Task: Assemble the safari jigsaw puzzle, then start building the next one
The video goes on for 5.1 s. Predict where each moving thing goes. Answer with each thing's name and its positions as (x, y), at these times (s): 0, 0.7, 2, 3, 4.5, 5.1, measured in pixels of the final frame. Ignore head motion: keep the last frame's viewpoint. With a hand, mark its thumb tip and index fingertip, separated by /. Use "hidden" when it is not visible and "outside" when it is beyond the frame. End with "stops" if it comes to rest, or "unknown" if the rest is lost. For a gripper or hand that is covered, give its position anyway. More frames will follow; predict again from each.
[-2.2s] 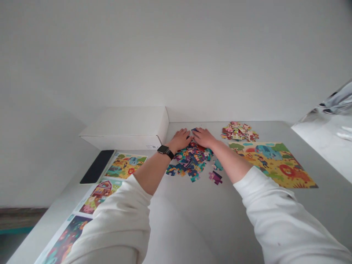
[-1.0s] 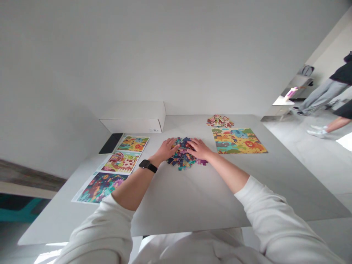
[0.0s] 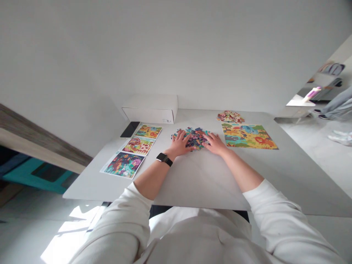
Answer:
pile of teal and purple puzzle pieces: (194, 139) (195, 139) (195, 130) stops
purple and pink puzzle piece: (210, 149) (210, 149) hidden (210, 137) (206, 148) (200, 146)
left hand: (194, 147)/(190, 134) (186, 146)/(185, 141) (195, 137)/(191, 124) (181, 141)/(184, 137) (188, 144)/(191, 142) (196, 148)/(195, 148)
right hand: (202, 143)/(202, 135) (218, 144)/(215, 141) (199, 136)/(200, 127) (211, 143)/(209, 139) (206, 147)/(208, 146) (201, 149)/(202, 146)

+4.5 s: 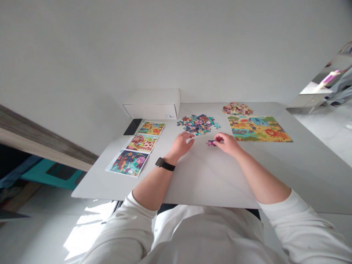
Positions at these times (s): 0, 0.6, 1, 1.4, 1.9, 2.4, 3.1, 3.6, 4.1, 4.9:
purple and pink puzzle piece: (212, 143) (205, 142) (207, 143) (207, 147) (205, 142) (205, 143) (205, 144) (205, 139) (220, 146) (225, 155)
left hand: (193, 140)/(196, 137) (202, 144)/(200, 143) (204, 147)/(202, 147) (207, 147)/(203, 147) (205, 143)/(200, 143) (202, 143)/(200, 143) (202, 144)/(201, 144) (204, 142)/(199, 143) (204, 143)/(201, 144) (201, 141)/(199, 142)
right hand: (212, 142)/(214, 141) (207, 144)/(208, 141) (208, 142)/(209, 142) (207, 144)/(207, 144) (208, 142)/(208, 141) (208, 143)/(208, 142) (208, 144)/(209, 143) (209, 143)/(210, 141) (221, 144)/(222, 143) (224, 155)/(224, 150)

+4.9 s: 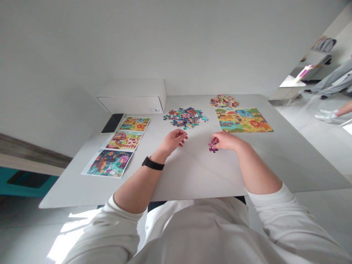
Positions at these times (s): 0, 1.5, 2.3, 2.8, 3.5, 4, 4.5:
teal and magenta puzzle piece: hidden hidden (185, 130) (191, 135) (194, 138) (214, 124) (195, 146)
left hand: (188, 135)/(186, 136) (177, 119)/(174, 114) (189, 135)/(187, 132) (194, 141)/(192, 140) (190, 137)/(186, 139) (182, 133)/(180, 134) (191, 152)/(194, 145)
right hand: (212, 148)/(212, 143) (207, 137)/(204, 136) (201, 136)/(199, 127) (197, 142)/(193, 135) (198, 143)/(194, 135) (214, 132)/(214, 124) (200, 151)/(196, 144)

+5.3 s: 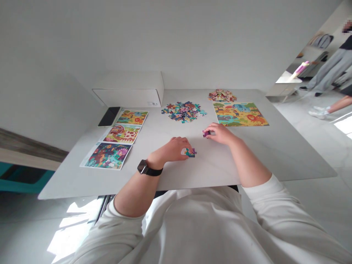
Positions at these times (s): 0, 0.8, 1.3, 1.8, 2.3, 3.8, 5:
left hand: (187, 156)/(193, 153) (186, 124)/(181, 109) (185, 119)/(181, 106) (179, 116)/(176, 105) (188, 156)/(190, 148) (175, 133)/(176, 130) (176, 134)/(179, 131)
right hand: (207, 137)/(203, 134) (191, 124)/(190, 114) (191, 118)/(189, 110) (200, 115)/(199, 112) (205, 137)/(202, 132) (212, 127)/(208, 127) (190, 116)/(190, 112)

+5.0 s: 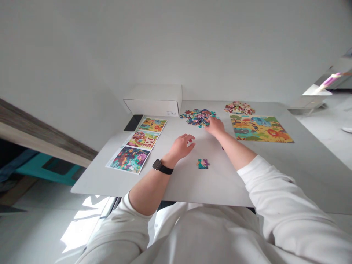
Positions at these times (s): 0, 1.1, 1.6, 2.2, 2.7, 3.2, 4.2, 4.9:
yellow and turquoise puzzle piece: hidden hidden (217, 117) (209, 137) (204, 144) (205, 143) (209, 142) (232, 164)
left hand: (193, 144)/(195, 141) (193, 145)/(195, 141) (194, 145)/(196, 141) (198, 140)/(198, 138) (203, 144)/(198, 144) (203, 143)/(199, 144) (204, 144)/(200, 146) (205, 163)/(204, 159)
right hand: (206, 127)/(207, 122) (210, 125)/(209, 118) (215, 123)/(213, 115) (213, 140)/(211, 130) (209, 146)/(206, 137) (208, 143)/(208, 141) (213, 146)/(209, 139) (235, 169)/(231, 166)

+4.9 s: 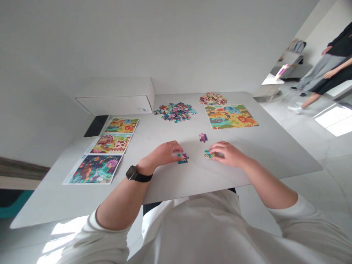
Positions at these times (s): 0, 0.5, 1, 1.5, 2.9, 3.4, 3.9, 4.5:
dark teal puzzle piece: hidden hidden (155, 111) (155, 111) hidden (163, 130) (182, 137) (182, 135)
left hand: (184, 158)/(183, 154) (184, 160)/(184, 158) (178, 147)/(179, 147) (167, 136)/(169, 134) unknown
right hand: (213, 158)/(209, 156) (212, 160)/(209, 158) (197, 125)/(196, 124) (194, 128)/(194, 131) (193, 128)/(195, 132) (194, 129)/(195, 131) (202, 130)/(201, 131) (198, 132)/(196, 133)

